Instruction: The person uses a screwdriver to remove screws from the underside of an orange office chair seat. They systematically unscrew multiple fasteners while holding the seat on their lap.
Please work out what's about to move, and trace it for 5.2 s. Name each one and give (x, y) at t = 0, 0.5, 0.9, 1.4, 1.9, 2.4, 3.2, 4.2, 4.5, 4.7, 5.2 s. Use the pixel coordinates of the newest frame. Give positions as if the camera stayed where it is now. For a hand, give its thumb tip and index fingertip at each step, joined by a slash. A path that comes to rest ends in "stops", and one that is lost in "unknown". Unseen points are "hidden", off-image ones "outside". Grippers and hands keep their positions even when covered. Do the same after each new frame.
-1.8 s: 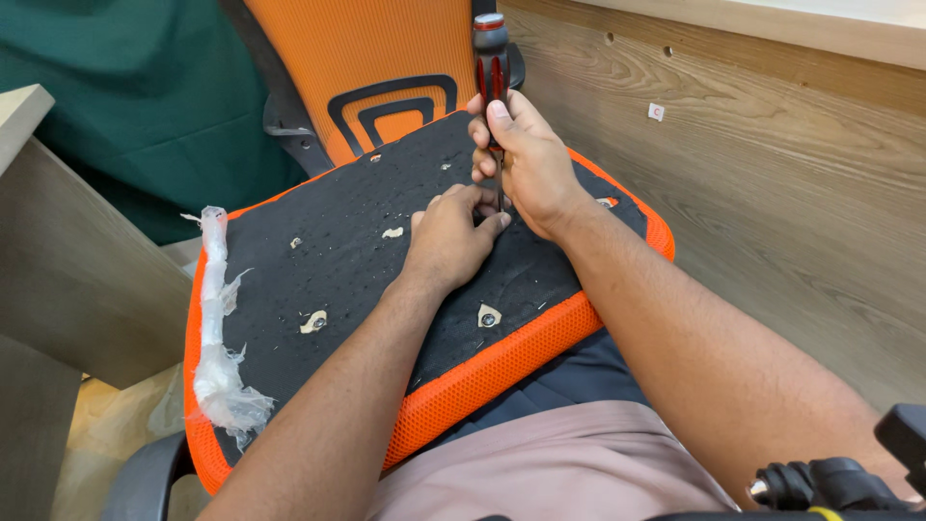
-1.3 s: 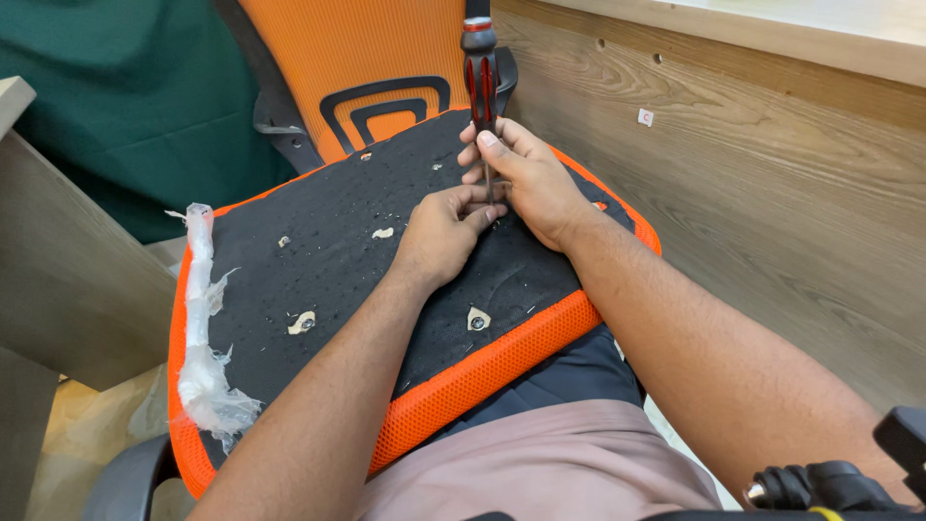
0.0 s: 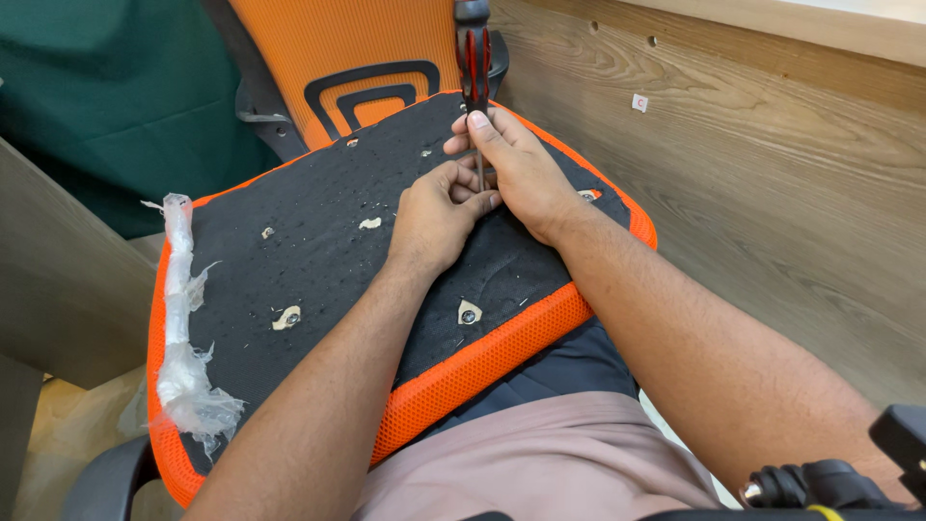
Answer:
red and black screwdriver: (476, 87) (469, 79) (435, 103) (416, 111) (464, 88) (487, 90) (474, 88) (463, 89) (476, 89) (459, 88) (462, 91)
left hand: (494, 200)/(483, 197) (488, 196)/(477, 193) (486, 203)/(466, 203) (488, 204)/(475, 197) (491, 211)/(475, 210) (495, 211)/(472, 215) (462, 217)/(449, 214) stops
right hand: (481, 116)/(459, 131) (472, 114)/(455, 119) (468, 127)/(451, 134) (457, 133)/(446, 131) (472, 121)/(451, 115) (471, 155)/(458, 148) (468, 165)/(471, 160) (464, 163)/(460, 163) stops

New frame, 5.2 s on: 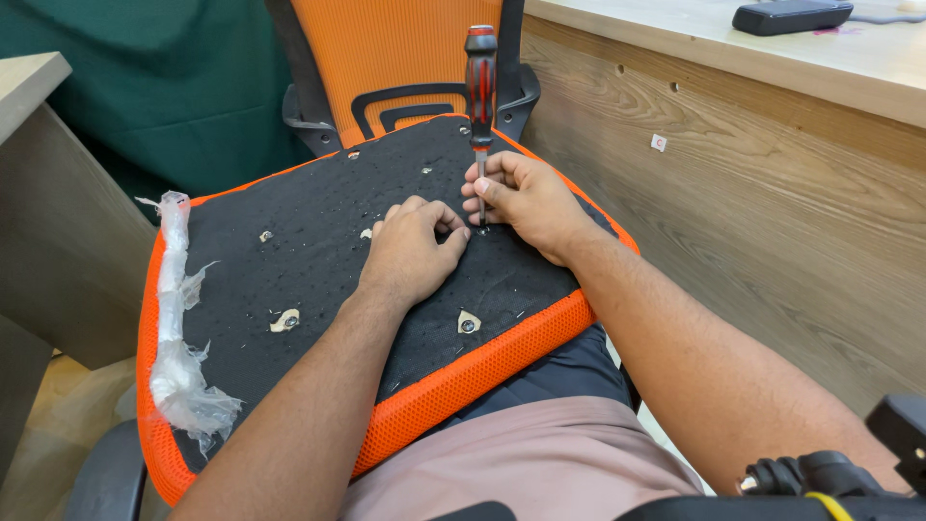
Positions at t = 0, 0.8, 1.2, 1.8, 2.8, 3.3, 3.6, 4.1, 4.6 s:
red and black screwdriver: (480, 116) (482, 119) (483, 123) (495, 115) (495, 103) (485, 107) (490, 104) (496, 112) (496, 120)
left hand: (466, 238)/(454, 236) (467, 238)/(457, 234) (499, 232)/(481, 231) (498, 230)/(484, 228) (491, 232)/(477, 229) (493, 233)/(478, 232) (495, 234)/(478, 233) (484, 235)/(478, 229) (475, 244)/(479, 229)
right hand: (479, 184)/(470, 180) (474, 187)/(466, 189) (476, 189)/(468, 193) (483, 146)/(472, 139) (467, 107)/(474, 117) (447, 88)/(480, 127) (449, 79)/(466, 119) (472, 64)/(494, 117) (474, 66)/(484, 90)

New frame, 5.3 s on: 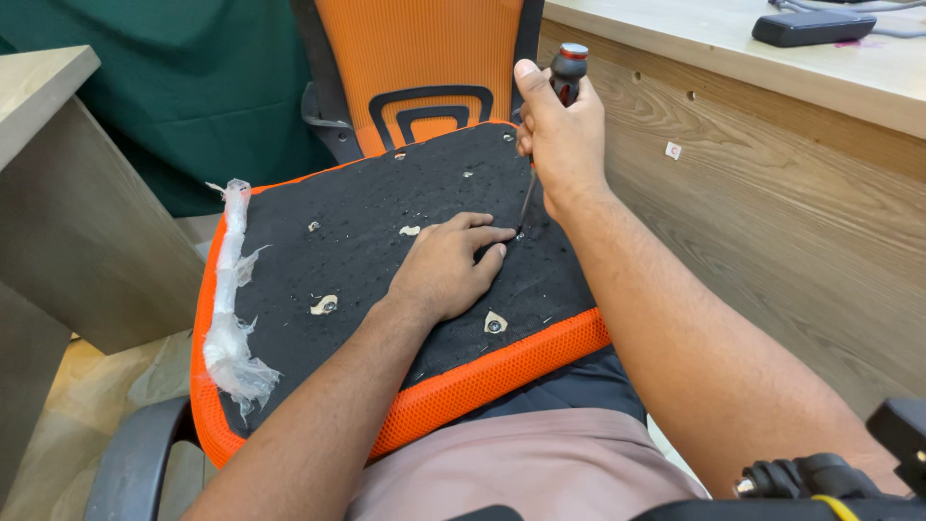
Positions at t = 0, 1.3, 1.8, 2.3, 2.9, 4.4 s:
red and black screwdriver: (551, 123) (542, 118) (547, 118) (539, 121) (533, 147) (525, 121)
right hand: (525, 66)/(537, 88) (508, 75)/(531, 114) (514, 71)/(530, 99) (502, 93)/(518, 127) (476, 152)/(503, 170) (482, 87)/(494, 110)

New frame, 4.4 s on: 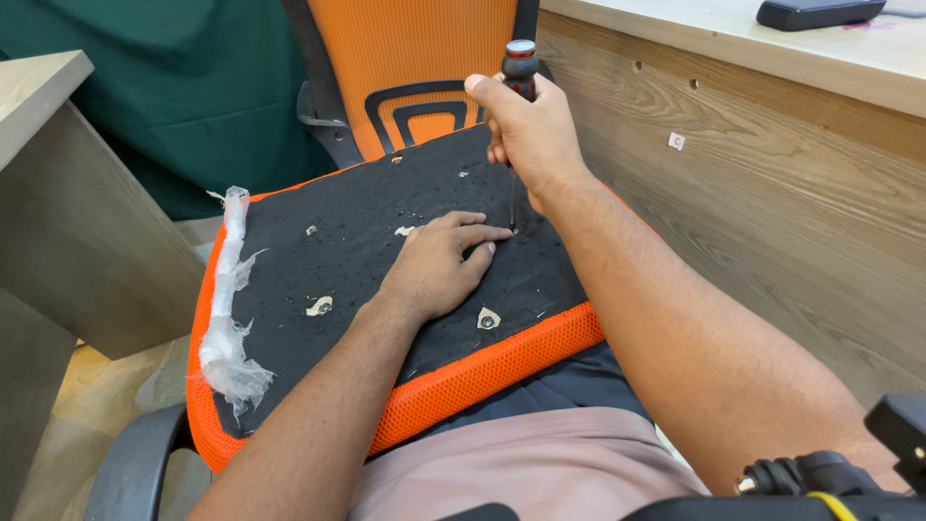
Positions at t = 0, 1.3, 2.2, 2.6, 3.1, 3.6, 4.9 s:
red and black screwdriver: (518, 113) (525, 112) (527, 119) (522, 123) (522, 125) (515, 127) (541, 66)
orange chair seat with black underside: (409, 278) (406, 277) (412, 275) (412, 276) (410, 277) (411, 278) (376, 258)
left hand: (490, 247)/(504, 238) (487, 250)/(500, 236) (489, 250)/(503, 234) (489, 251)/(502, 235) (491, 252)/(503, 236) (489, 254)/(502, 237) outside
right hand: (474, 80)/(487, 103) (487, 96)/(516, 124) (493, 56)/(512, 88) (494, 55)/(512, 79) (490, 66)/(513, 104) (476, 60)/(499, 94) (494, 60)/(522, 94)

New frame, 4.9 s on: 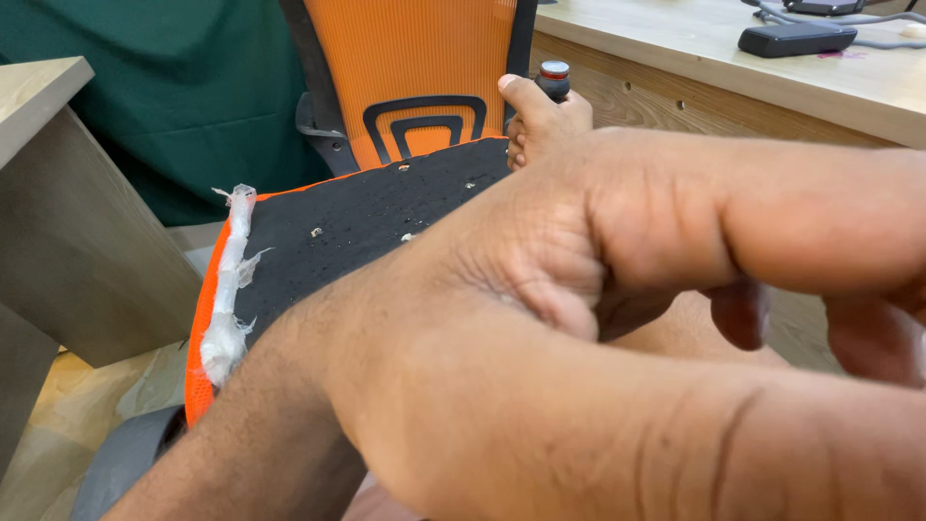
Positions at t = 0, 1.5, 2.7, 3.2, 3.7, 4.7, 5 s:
red and black screwdriver: (551, 90) (547, 113) (532, 145) (520, 149) (531, 144) (542, 143) (519, 147)
orange chair seat with black underside: (391, 253) (391, 253) (418, 274) stops
left hand: outside (670, 153)/(736, 168) (449, 255)/(451, 245) stops
right hand: (507, 81)/(532, 114) (506, 107)/(528, 135) (502, 93)/(519, 125) (489, 123)/(521, 151) (509, 100)/(521, 116) (520, 91)/(535, 125) (492, 108)/(514, 141)

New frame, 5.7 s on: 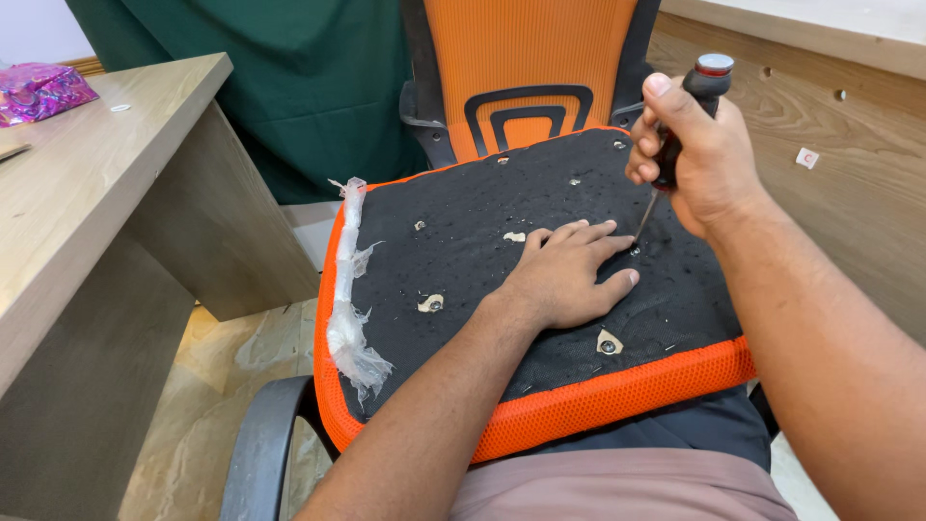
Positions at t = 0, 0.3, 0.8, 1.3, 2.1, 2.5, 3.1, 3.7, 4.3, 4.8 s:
red and black screwdriver: (679, 142) (695, 134) (686, 137) (723, 145) (701, 282) (655, 227) (690, 169) (645, 175) (625, 179) (618, 185)
orange chair seat with black underside: (534, 275) (538, 277) (533, 276) (537, 277) (537, 276) (501, 271) (519, 275) stops
small black screw: (634, 246) (640, 247) (635, 243) (638, 249) (612, 238) (571, 214) (599, 272) hidden hidden hidden
left hand: (631, 280)/(626, 241) (634, 281)/(629, 241) (628, 277)/(623, 242) (630, 279)/(629, 245) (601, 337)/(574, 267) (575, 288)/(535, 240) (602, 310)/(576, 255) (621, 326)/(612, 311) (617, 323)/(605, 312) (612, 318)/(600, 304)
right hand: (656, 85)/(659, 123) (672, 76)/(692, 131) (653, 98)/(676, 133) (698, 97)/(709, 136) (658, 279)/(676, 254) (618, 226)/(627, 216) (682, 107)/(683, 151) (617, 109)/(625, 156) (587, 121)/(614, 171) (578, 127)/(601, 168)

